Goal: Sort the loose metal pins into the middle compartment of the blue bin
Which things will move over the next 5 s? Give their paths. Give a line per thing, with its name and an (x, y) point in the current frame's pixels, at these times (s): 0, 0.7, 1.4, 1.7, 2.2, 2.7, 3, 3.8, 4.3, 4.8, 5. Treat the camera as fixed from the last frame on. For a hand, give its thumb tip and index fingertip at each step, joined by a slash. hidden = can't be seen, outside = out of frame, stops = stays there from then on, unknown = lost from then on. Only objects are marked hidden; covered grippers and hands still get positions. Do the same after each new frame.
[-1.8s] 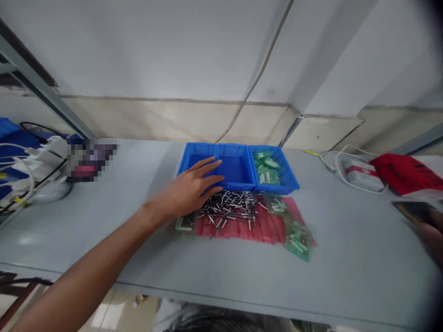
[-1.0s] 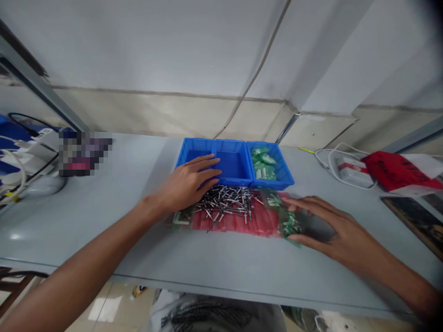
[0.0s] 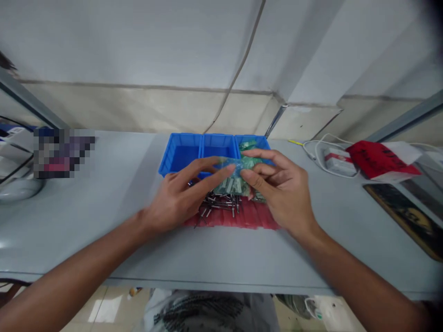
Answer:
small green plastic bag of parts: (234, 176) (242, 167) (260, 135) (251, 150) (251, 150) (251, 150) (251, 150) (251, 150) (251, 150) (251, 150) hidden
small green plastic bag of parts: (258, 196) (258, 196) (258, 196) (258, 196) (258, 196) (260, 191) (261, 188) (227, 188) (221, 174) (275, 151) (263, 159)
left hand: (208, 184)/(232, 171) (202, 181)/(224, 167) (204, 168)/(208, 151) (203, 172)/(214, 162) (201, 171)/(207, 161) (202, 176)/(211, 173) (202, 177)/(210, 173) (219, 181)/(220, 158) (210, 178)/(213, 181) (210, 165)/(211, 152) (210, 167)/(212, 158)
right hand: (241, 172)/(243, 159) (247, 178)/(248, 161) (272, 131)/(268, 129) (260, 146)/(252, 141) (252, 158)/(250, 146) unknown

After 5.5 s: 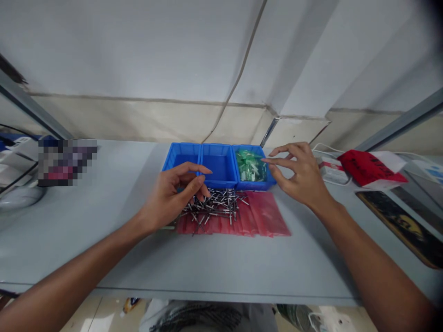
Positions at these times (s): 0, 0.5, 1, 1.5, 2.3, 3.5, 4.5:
small green plastic bag of parts: (170, 225) (170, 225) (164, 216) (223, 181) (226, 185) (243, 164) (243, 164)
small green plastic bag of parts: hidden (172, 200) (172, 200) (172, 200) (172, 200) (172, 200) (215, 178)
left hand: (208, 178)/(211, 175) (176, 147)/(180, 147) (174, 150)/(180, 146) (206, 186)/(212, 170) (200, 186)/(219, 180) (189, 164)/(190, 152) (198, 177)/(205, 172)
right hand: (268, 168)/(260, 164) (234, 198)/(226, 198) (181, 211)/(171, 213) (239, 174)/(233, 168) (235, 185)/(231, 166) (250, 165)/(249, 162) (238, 176)/(230, 166)

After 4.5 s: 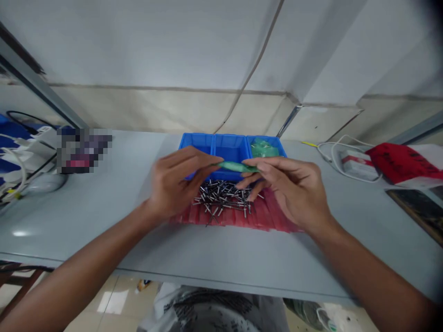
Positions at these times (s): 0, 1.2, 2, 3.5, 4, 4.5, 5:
small green plastic bag of parts: (237, 167) (277, 136) (264, 151) (265, 151) (265, 149) (268, 154) (268, 154)
left hand: (215, 167)/(223, 162) (221, 170)/(228, 159) (208, 160)/(214, 155) (215, 177)/(220, 171) (215, 177)/(221, 171) (215, 177)/(220, 172) (215, 174)/(221, 168)
right hand: (259, 167)/(250, 155) (281, 138)/(283, 127) (260, 170)/(258, 158) (251, 171)/(253, 154) (253, 167)/(252, 155) (241, 199)/(231, 200) (243, 190)/(229, 188)

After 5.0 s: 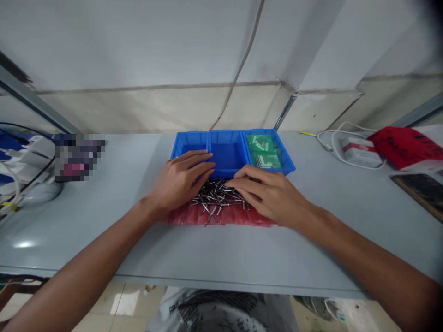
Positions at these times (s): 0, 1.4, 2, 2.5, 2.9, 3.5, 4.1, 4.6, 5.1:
metal pin: (225, 185) (223, 144) (223, 144) hidden hidden hidden hidden hidden hidden
metal pin: hidden hidden (237, 174) (230, 188) (232, 175) (232, 142) hidden hidden hidden
left hand: (211, 172)/(217, 166) (211, 170)/(214, 165) (211, 174)/(218, 170) (222, 189)/(226, 187) (220, 186)/(223, 180) (212, 178)/(196, 195) (215, 183)/(202, 194) (219, 184)/(220, 177) (217, 180)/(218, 178)
right hand: (241, 187)/(226, 186) (231, 202)/(221, 193) (240, 179)/(230, 169) (234, 187)/(230, 171) (244, 176)/(244, 173) (253, 165)/(247, 144) (236, 189)/(227, 190) (242, 180)/(234, 178) (243, 179)/(243, 174)

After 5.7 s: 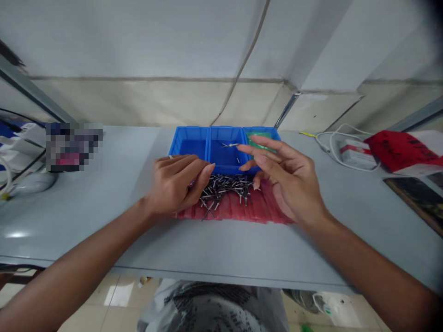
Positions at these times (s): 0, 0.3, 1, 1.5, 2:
left hand: (210, 170)/(206, 177) (213, 172)/(205, 180) (216, 178)/(211, 182) (220, 181)/(224, 176) (216, 173)/(216, 171)
right hand: (256, 160)/(248, 145) (231, 192)/(218, 187) (240, 175)/(229, 170) (243, 175)/(244, 171) (244, 176)/(244, 169)

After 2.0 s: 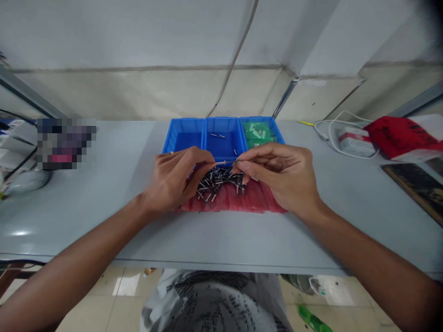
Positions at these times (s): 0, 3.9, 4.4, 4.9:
black smartphone: (417, 189) hidden hidden (185, 306)
left hand: (212, 165)/(211, 163) (197, 151)/(204, 147) stops

